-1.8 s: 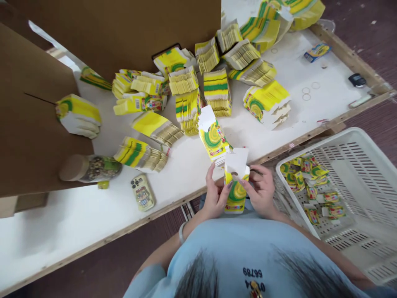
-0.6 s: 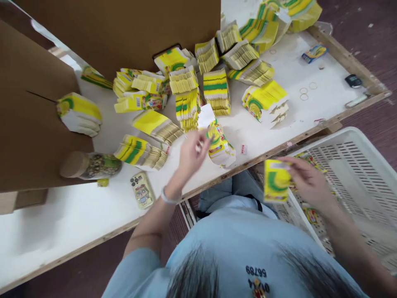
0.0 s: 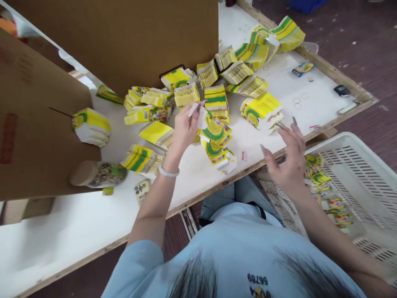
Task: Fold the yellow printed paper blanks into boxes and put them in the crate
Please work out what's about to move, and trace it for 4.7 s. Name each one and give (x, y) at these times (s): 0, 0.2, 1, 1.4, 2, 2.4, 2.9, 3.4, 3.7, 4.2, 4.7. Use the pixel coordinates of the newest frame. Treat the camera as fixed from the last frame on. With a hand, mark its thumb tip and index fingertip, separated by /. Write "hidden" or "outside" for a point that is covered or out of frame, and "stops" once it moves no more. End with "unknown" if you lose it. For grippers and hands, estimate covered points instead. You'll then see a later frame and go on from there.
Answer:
yellow printed paper box: (214, 128) (225, 138) (244, 155) (243, 174) (241, 202) (241, 201) hidden hidden hidden hidden hidden
yellow printed paper box: hidden hidden (214, 141) (214, 141) (214, 141) (214, 141) (213, 141) (211, 134) (222, 141) (239, 151) (233, 154)
left hand: (203, 109)/(207, 112) (217, 129)/(221, 141) (242, 170)/(245, 150) (236, 179)/(231, 158) (233, 183)/(241, 174) (234, 185)/(239, 170) (209, 126)/(204, 121) (195, 109)/(198, 115) (202, 123)/(204, 134) (234, 164)/(225, 128) (237, 166)/(237, 152)
right hand: (260, 150)/(273, 128) (224, 147)/(230, 124) (254, 149)/(245, 150) (249, 172)/(255, 158) (246, 203)/(241, 187) (244, 199)/(232, 179) (321, 160)/(333, 142) (235, 141)/(243, 117) (226, 141)/(226, 133) (233, 151)/(230, 142) (242, 152)/(232, 149)

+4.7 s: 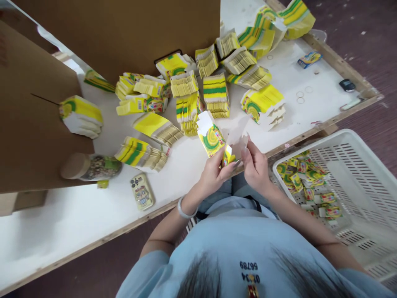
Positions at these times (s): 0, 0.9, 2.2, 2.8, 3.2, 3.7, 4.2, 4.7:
yellow printed paper box: (233, 151) (238, 198) (238, 191) hidden hidden hidden hidden hidden
yellow printed paper box: (210, 137) (210, 137) (210, 137) (208, 131) (227, 131) (250, 155) (237, 174) (246, 196)
left hand: (236, 163)/(236, 148) (229, 183)/(232, 166) (224, 181)/(222, 162) (206, 109)/(202, 114) (212, 118)/(218, 129) (251, 183)/(241, 139) (232, 170)/(223, 150) (240, 187)/(243, 173)
right hand: (242, 150)/(231, 145) (246, 185)/(241, 174) (236, 189)/(240, 157) (301, 163)/(324, 142) (223, 141)/(229, 119) (256, 156)/(243, 143) (243, 170)/(249, 155) (249, 179)/(248, 178)

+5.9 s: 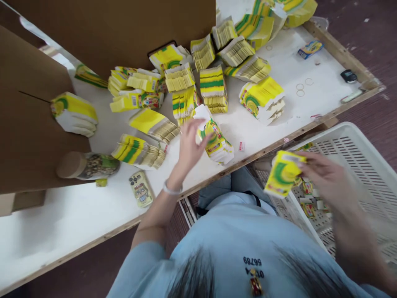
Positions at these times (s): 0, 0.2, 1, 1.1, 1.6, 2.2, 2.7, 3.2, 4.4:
yellow printed paper box: (283, 174) (322, 166) hidden hidden hidden hidden hidden hidden hidden
yellow printed paper box: (208, 131) (208, 131) (229, 152) (250, 162) (237, 163) (241, 192) (239, 196) (253, 190) hidden
yellow printed paper box: hidden hidden (210, 132) (210, 132) (210, 132) (210, 132) (210, 132) (210, 132) (240, 156)
left hand: (215, 137)/(208, 126) (205, 116)/(195, 108) (229, 171)/(226, 144) (247, 192)/(237, 144) (235, 169)/(237, 162) (234, 182)/(237, 176) (236, 182)/(238, 168) (222, 155)/(225, 144) (246, 187)/(234, 137)
right hand: (292, 165)/(291, 157) (334, 156)/(342, 147) (235, 158)/(231, 140) (239, 162)/(231, 145) (243, 161)/(239, 160) (246, 175)/(242, 179) (239, 191)/(233, 175) (263, 174)/(254, 168) (243, 155)/(233, 144)

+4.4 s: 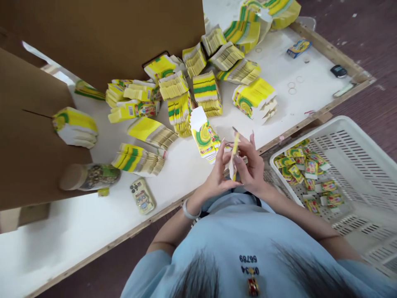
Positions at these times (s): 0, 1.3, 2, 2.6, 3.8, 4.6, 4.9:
yellow printed paper box: (234, 157) (236, 198) (292, 168) (320, 197) stops
yellow printed paper box: (203, 133) (203, 133) (203, 133) (206, 132) (205, 127) (241, 112) (242, 126)
small stack of yellow paper blanks: hidden hidden hidden hidden (210, 140) (237, 120) (240, 131)
left hand: (241, 188)/(227, 140) (225, 183)/(233, 170) (211, 131)/(201, 118) (188, 113)/(189, 120) (187, 107)/(184, 107) (203, 143)/(181, 129) (205, 151)/(188, 140)
right hand: (236, 157)/(227, 147) (236, 194)/(230, 180) (297, 159)/(292, 154) (229, 139)/(236, 113) (208, 127)/(216, 117) (238, 116)/(236, 117) (247, 127)/(248, 128)

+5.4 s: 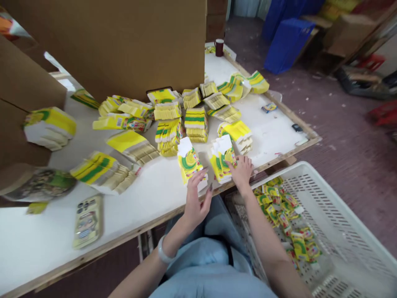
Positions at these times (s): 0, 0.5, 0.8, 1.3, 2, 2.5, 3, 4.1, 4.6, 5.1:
yellow printed paper box: (226, 156) (235, 188) (237, 201) (224, 210) (219, 242) (217, 244) (237, 230) hidden hidden hidden
yellow printed paper box: hidden hidden hidden hidden hidden hidden hidden (212, 192) (227, 201) (219, 218)
left hand: (209, 189)/(207, 174) (227, 201)/(235, 202) (229, 222)/(232, 198) (224, 217)/(227, 210) (214, 228)/(217, 225) (212, 224)/(219, 213) (206, 199)/(210, 186) (204, 189)/(211, 178) (224, 219)/(229, 194) unknown
right hand: (229, 156)/(235, 161) (238, 188)/(237, 183) (237, 199)/(229, 191) (229, 205)/(224, 205) (226, 224)/(222, 220) (218, 238)/(216, 219) (246, 216)/(242, 208) (216, 192)/(218, 177) (232, 198)/(224, 191) (225, 215)/(231, 203)

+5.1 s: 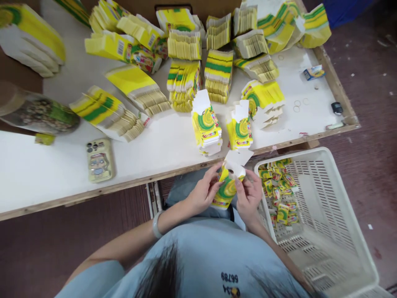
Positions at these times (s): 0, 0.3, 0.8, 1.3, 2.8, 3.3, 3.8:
yellow printed paper box: (229, 182) (229, 201) (230, 203) (232, 203) hidden hidden hidden
yellow printed paper box: hidden hidden hidden hidden (246, 154) (240, 164) (225, 188)
right hand: (237, 181)/(243, 172) (237, 185)/(235, 191) (236, 203)/(233, 190) (236, 201)/(232, 183) (240, 156)/(242, 138) (251, 161)/(242, 151) (235, 179)/(233, 176)

